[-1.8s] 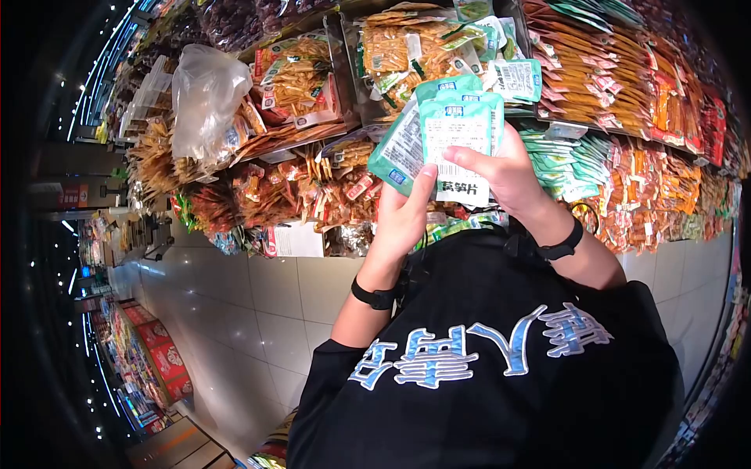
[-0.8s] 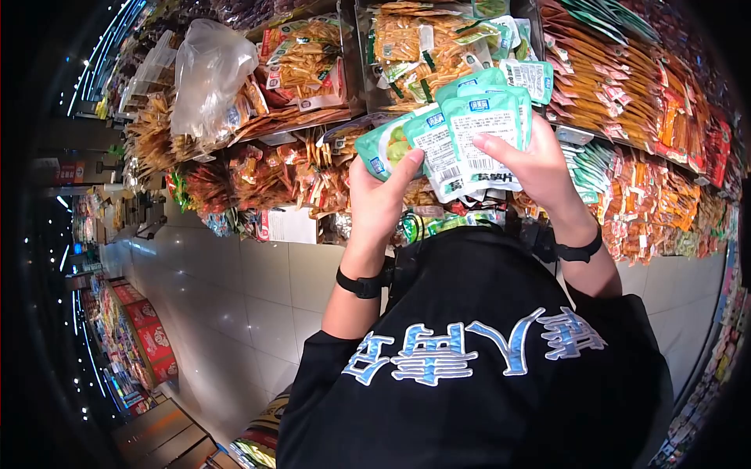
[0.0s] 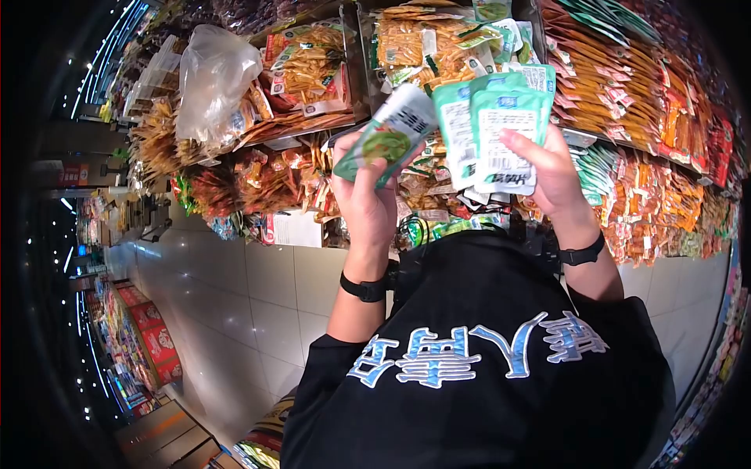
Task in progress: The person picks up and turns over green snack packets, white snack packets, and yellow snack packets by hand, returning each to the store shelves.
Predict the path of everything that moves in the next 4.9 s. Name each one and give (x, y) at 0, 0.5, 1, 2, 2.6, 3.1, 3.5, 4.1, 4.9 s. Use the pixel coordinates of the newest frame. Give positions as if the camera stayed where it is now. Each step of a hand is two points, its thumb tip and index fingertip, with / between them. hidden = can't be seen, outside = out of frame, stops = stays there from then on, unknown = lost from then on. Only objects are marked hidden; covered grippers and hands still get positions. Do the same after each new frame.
bunch of green and white snack packets: (490, 135) (464, 166) (476, 148) (560, 119) (617, 0) outside hidden hidden hidden
left hand: (381, 159)/(366, 127) (428, 182)/(425, 160) (399, 161)/(414, 153) (400, 165)/(409, 192) (391, 181)/(400, 209) (407, 193)/(424, 197) (395, 209)/(406, 209) (339, 219)/(346, 220) (304, 228)/(311, 227)
right hand: (507, 134)/(490, 115) (485, 161)/(460, 140) (505, 150)/(488, 121) (578, 121)/(560, 97) (632, 9)/outside outside (506, 38)/(503, 25) (494, 51)/(497, 23) (495, 50)/(504, 39)

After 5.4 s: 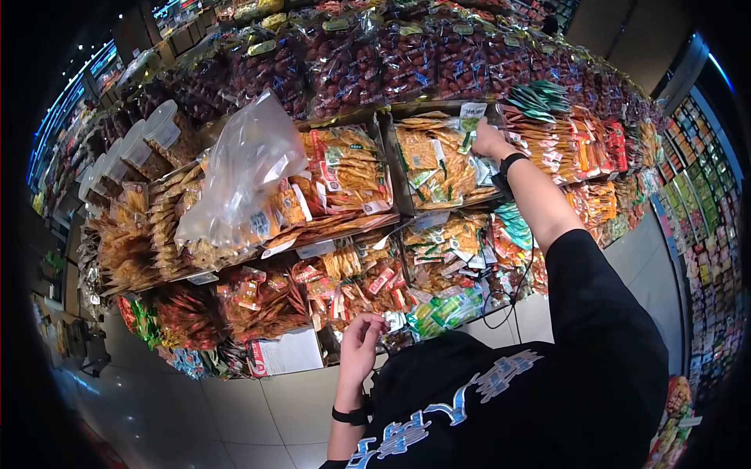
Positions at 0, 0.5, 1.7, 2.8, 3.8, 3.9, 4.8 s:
bunch of green and white snack packets: (475, 136) (478, 132) (527, 259) (503, 330) (449, 354) (453, 354) (554, 357)
left hand: (377, 323)/(382, 321) (391, 316)/(396, 315) (530, 274)/(521, 255) (514, 337)/(492, 309) (461, 384)/(424, 344) (451, 382)/(406, 344) (556, 371)/(544, 343)
right hand: (475, 145)/(483, 127) (479, 140)/(478, 124) (550, 259)/(538, 262) (535, 309)/(532, 285) (447, 364)/(437, 340) (462, 360)/(448, 338) (579, 350)/(566, 325)

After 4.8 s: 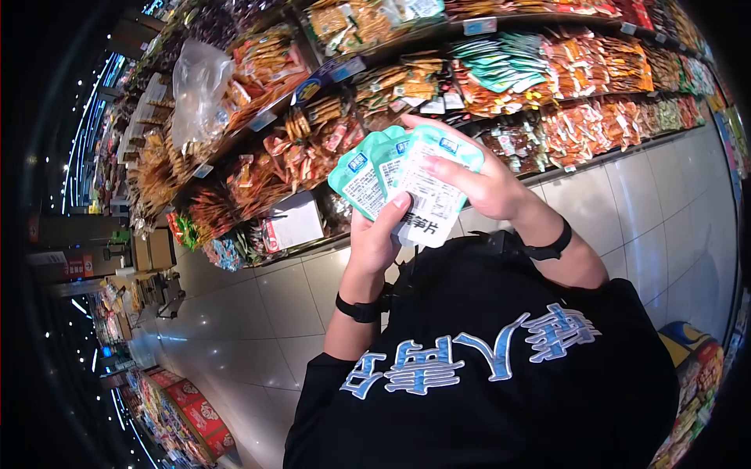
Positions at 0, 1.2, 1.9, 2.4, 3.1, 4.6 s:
bunch of green and white snack packets: (408, 178) (549, 232) (455, 164) (386, 144) (413, 87) outside
left hand: (401, 197)/(398, 159) (552, 234)/(546, 209) (420, 173)/(421, 156) (388, 143)/(402, 131) (407, 102)/(408, 91) (428, 115)/(423, 106)
right hand: (429, 164)/(405, 126) (611, 182)/(589, 148) (495, 125)/(476, 100) (383, 119)/(379, 104) (421, 105)/(423, 84) outside

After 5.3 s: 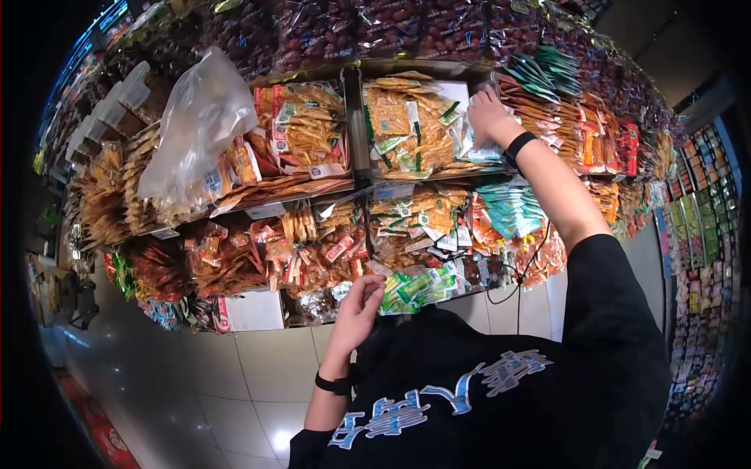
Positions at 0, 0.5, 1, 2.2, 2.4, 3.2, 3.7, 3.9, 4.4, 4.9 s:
bunch of green and white snack packets: (480, 143) (478, 142) (482, 140) (388, 236) (381, 233) (509, 219) (527, 214) (521, 210) (510, 201) (527, 204)
left hand: (382, 292)/(382, 281) (352, 290)/(355, 280) (347, 285)/(351, 275) (374, 241)/(382, 220) (382, 240)/(380, 219) (494, 229)/(486, 216) (536, 227)/(525, 214) (538, 220)/(526, 205) (514, 211)/(501, 197) (537, 223)/(535, 190)
right hand: (481, 147)/(477, 112) (479, 144)/(472, 101) (484, 124)/(483, 111) (396, 225)/(395, 193) (403, 247)/(399, 210) (558, 218)/(548, 205) (559, 223)/(554, 211) (544, 222)/(527, 220) (536, 206)/(528, 193) (529, 193)/(508, 182)

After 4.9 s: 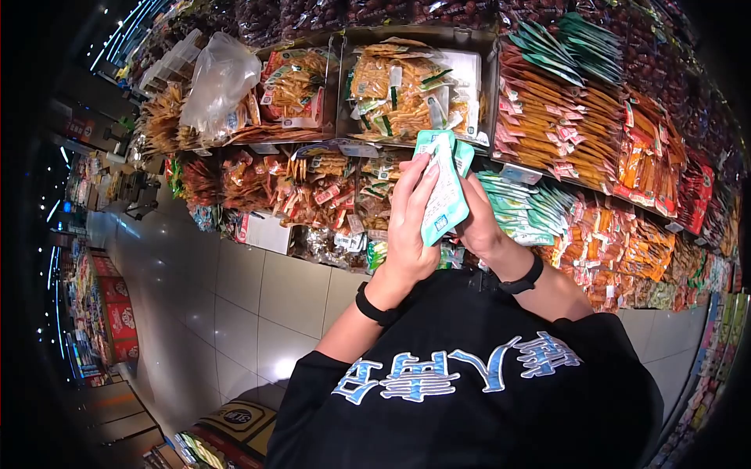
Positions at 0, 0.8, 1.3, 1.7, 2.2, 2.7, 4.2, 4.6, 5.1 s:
bunch of green and white snack packets: (444, 185) (462, 175) (437, 185) (442, 184) (539, 101) (580, 20) hidden hidden hidden
pair of green and white snack packets: hidden hidden hidden hidden (460, 132) (460, 132) (441, 127) (458, 106) (293, 142)
left hand: (439, 211)/(435, 166) (361, 182)/(383, 164) (350, 169)/(420, 165) (392, 163)/(427, 156) (452, 177)/(464, 159) (430, 204)/(438, 187) (318, 216)/(332, 208) (318, 201)/(332, 194) (295, 145)/(333, 148)
right hand: (450, 172)/(429, 155) (467, 172)/(442, 153) (477, 172)/(471, 149) (461, 193)/(459, 167) (547, 110)/(545, 86) (592, 18)/(586, 8) (427, 132)/(461, 134) (472, 90)/(480, 89) (324, 163)/(318, 154)

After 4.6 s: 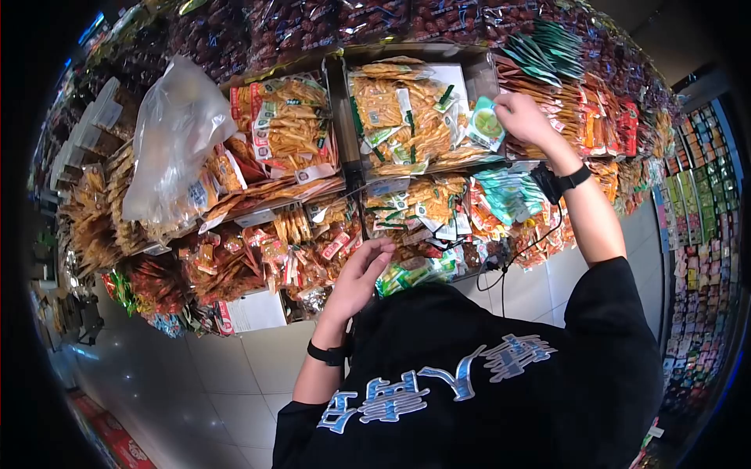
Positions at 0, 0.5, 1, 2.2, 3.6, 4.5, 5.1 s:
pair of green and white snack packets: (486, 123) (399, 200) (361, 259) (375, 229) (486, 220) (590, 181) (567, 29)
left hand: (386, 257)/(391, 244) (369, 202)/(411, 194) (321, 213)/(375, 205) (344, 221)/(336, 191) (461, 248)/(450, 226) (554, 251)/(549, 230) (520, 245)/(511, 227)
right hand: (496, 107)/(494, 104) (445, 214)/(428, 207) (491, 158)/(490, 152) (418, 255)/(413, 237) (495, 230)/(496, 225) (580, 178)/(576, 169) (576, 27)/(570, 19)

